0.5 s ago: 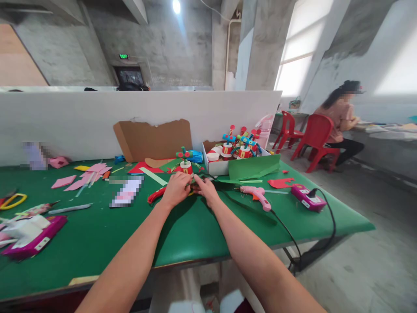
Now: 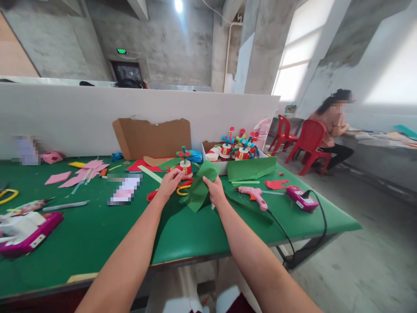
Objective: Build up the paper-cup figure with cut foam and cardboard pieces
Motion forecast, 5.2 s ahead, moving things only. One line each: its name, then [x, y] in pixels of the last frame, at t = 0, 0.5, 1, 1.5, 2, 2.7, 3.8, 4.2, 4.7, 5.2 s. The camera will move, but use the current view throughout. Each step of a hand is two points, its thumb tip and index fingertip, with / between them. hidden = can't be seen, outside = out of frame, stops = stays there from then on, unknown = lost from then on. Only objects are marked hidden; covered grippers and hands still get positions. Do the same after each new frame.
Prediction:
long green paper sheet: [203, 183] [201, 184] [209, 176] [211, 163] [252, 170] stops
left hand: [186, 173]/[185, 180] [190, 191]/[190, 189] [181, 179]/[179, 180] [175, 170]/[176, 168] [177, 176]/[179, 170] [178, 178]/[181, 173] [185, 183]/[191, 183] [186, 181]/[192, 179] stops
right hand: [202, 177]/[206, 173] [209, 171]/[213, 168] [221, 167]/[224, 168] [233, 154]/[239, 152] [272, 171]/[273, 168] [285, 165]/[291, 158] [213, 173]/[213, 178] [188, 168]/[190, 176] [199, 183]/[200, 186] [198, 202]/[200, 206]

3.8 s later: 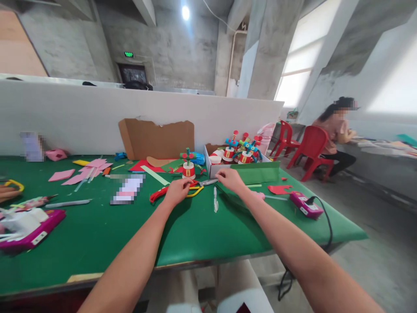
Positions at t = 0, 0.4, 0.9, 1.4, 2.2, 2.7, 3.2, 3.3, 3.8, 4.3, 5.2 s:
left hand: [188, 185]/[194, 185] [189, 182]/[195, 180] [188, 180]/[193, 178] [188, 181]/[193, 179] [188, 180]/[192, 173] [198, 182]/[196, 192] [212, 211]/[199, 222] [219, 236]/[203, 248] [211, 254]/[211, 262] [188, 184]/[197, 187] [164, 142]/[163, 151]
right hand: [217, 176]/[217, 181] [191, 170]/[193, 178] [203, 185]/[203, 188] [203, 204]/[204, 208] [187, 271]/[185, 279] [199, 183]/[197, 189] [195, 178]/[195, 180] [197, 176]/[197, 179] [197, 176]/[194, 174] [185, 188]/[187, 193] [186, 191]/[192, 200]

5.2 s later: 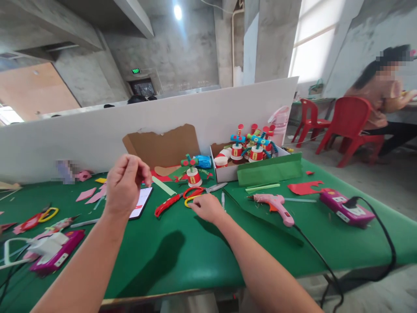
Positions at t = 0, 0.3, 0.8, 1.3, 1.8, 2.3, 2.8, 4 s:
left hand: [145, 159]/[147, 168] [175, 164]/[174, 160] [192, 163]/[190, 159] [190, 161]/[187, 157] [180, 172]/[180, 173] [191, 169]/[187, 170] [166, 143]/[163, 146] [198, 161]/[195, 166]
right hand: [188, 203]/[196, 212] [184, 208]/[187, 213] [180, 212]/[184, 215] [181, 212]/[185, 216] [181, 212]/[186, 216] [181, 212]/[186, 215] [183, 211]/[189, 217] [194, 197]/[195, 203]

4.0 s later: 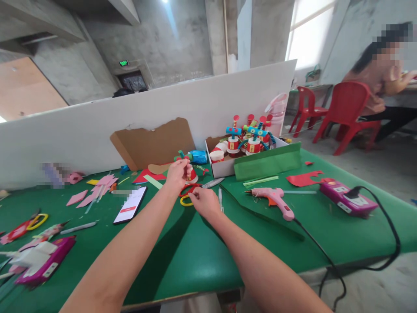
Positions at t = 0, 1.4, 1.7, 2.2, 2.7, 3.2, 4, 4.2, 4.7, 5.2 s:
red and yellow handled scissors: [194, 191] [194, 191] [194, 191] [200, 190] [178, 217] [184, 210] [178, 210] stops
left hand: [192, 156]/[189, 161] [172, 199]/[175, 205] [187, 189]/[191, 184] [190, 192]/[195, 184] [184, 195]/[186, 195] [185, 195]/[188, 195] [187, 196]/[190, 195] [187, 196]/[190, 195] [188, 196]/[191, 196] [185, 193]/[188, 192]
right hand: [190, 194]/[191, 200] [188, 190]/[191, 195] [166, 247]/[168, 252] [175, 210]/[178, 218] [180, 197]/[178, 201] [236, 156]/[236, 157] [252, 163]/[249, 155] [254, 164]/[249, 155] [255, 163]/[249, 157] [219, 164]/[216, 161]

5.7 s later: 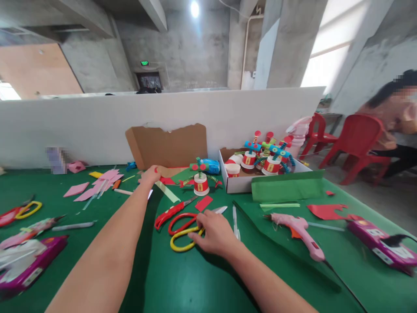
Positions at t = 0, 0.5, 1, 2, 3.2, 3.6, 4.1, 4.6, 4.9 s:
red and yellow handled scissors: [191, 228] [191, 228] [191, 228] [191, 228] [191, 228] [196, 228] [190, 222] [195, 220] [206, 221]
rounded brown cardboard piece: [169, 171] [167, 160] [138, 170] [243, 196] [237, 194] [255, 187] [271, 185] [256, 185] [261, 180]
left hand: [161, 171]/[158, 167] [153, 156]/[155, 157] [78, 173]/[97, 168] [177, 201]/[182, 200] unknown
right hand: [190, 234]/[198, 229] [187, 252]/[192, 230] [189, 216]/[188, 219] [233, 195]/[227, 220] [226, 194]/[221, 203] [237, 188]/[237, 192] [249, 185]/[248, 189] [238, 186]/[240, 189] [243, 182]/[243, 184]

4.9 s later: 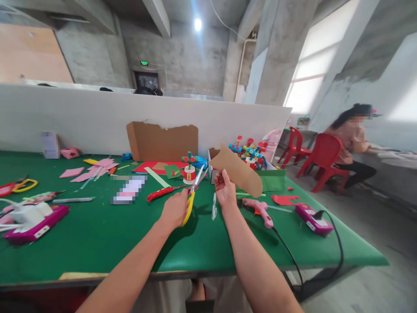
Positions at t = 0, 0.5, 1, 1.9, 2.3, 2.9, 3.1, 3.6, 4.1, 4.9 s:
rounded brown cardboard piece: [237, 170] [226, 171] [228, 172] [229, 173] [227, 174] [223, 175] [223, 175] [223, 174] [222, 176] [221, 176]
left hand: [188, 202]/[187, 196] [190, 200]/[189, 195] [191, 199]/[190, 196] [191, 198]/[190, 195] [190, 197]/[188, 195] [189, 195]/[186, 193] [190, 194]/[186, 194] [190, 196]/[188, 195] [189, 194]/[187, 193] [189, 192]/[187, 192]
right hand: [222, 169]/[223, 171] [210, 175]/[212, 176] [211, 176]/[213, 177] [212, 176]/[214, 177] [208, 176]/[211, 178] [203, 180]/[206, 181] stops

